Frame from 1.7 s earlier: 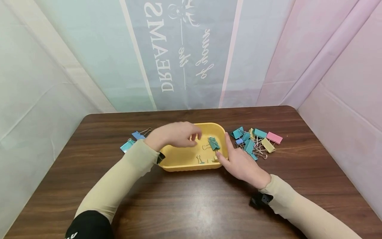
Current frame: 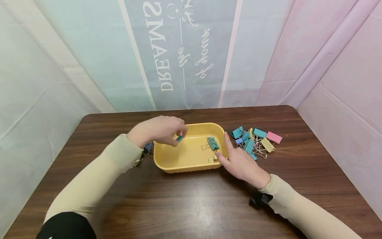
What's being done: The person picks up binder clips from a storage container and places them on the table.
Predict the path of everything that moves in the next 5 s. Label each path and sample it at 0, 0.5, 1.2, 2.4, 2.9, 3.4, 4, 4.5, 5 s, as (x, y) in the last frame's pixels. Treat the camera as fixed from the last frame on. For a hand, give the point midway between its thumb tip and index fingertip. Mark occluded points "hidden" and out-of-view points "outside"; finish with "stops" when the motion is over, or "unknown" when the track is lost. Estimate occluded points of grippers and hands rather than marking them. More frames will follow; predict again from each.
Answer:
small teal binder clip: (179, 138) (141, 139) hidden (138, 144) (138, 144) (138, 144) hidden hidden hidden
large teal binder clip: (213, 143) (213, 143) (213, 143) (213, 143) (216, 146) (215, 146) (199, 129) (154, 126) (137, 138)
left hand: (180, 141) (143, 142) (140, 140) (216, 143) (220, 149) (217, 147) (201, 132) (157, 129) (139, 140)

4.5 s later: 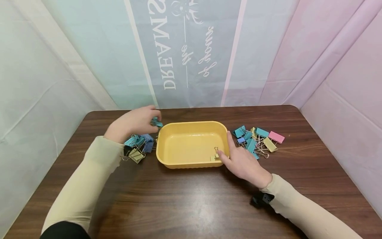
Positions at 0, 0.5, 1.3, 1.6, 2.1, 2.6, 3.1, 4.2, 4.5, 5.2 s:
large teal binder clip: (157, 123) (140, 135) stops
small yellow binder clip: (215, 159) (215, 159) (215, 159) (215, 159) (215, 159) (215, 157) (215, 155) (189, 135) (156, 128) (148, 136)
left hand: (160, 127) (142, 137) (151, 129) (176, 130) (209, 149) (217, 158) (214, 154) (190, 137) (158, 132) (141, 136)

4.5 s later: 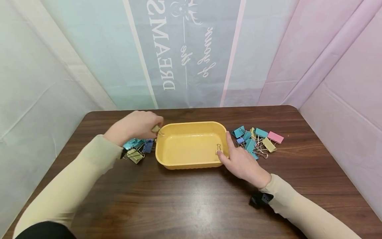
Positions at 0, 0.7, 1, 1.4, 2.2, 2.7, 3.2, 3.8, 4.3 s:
small yellow binder clip: (156, 129) (147, 136) (147, 136) (147, 136) (147, 136) (147, 136) (147, 136) (147, 136) hidden
small yellow binder clip: (219, 151) (219, 151) (219, 151) (219, 151) (219, 151) (219, 148) (218, 148) (208, 132) (154, 130)
left hand: (158, 133) (140, 136) (145, 134) (168, 130) (217, 144) (222, 150) (220, 153) (209, 139) (157, 132)

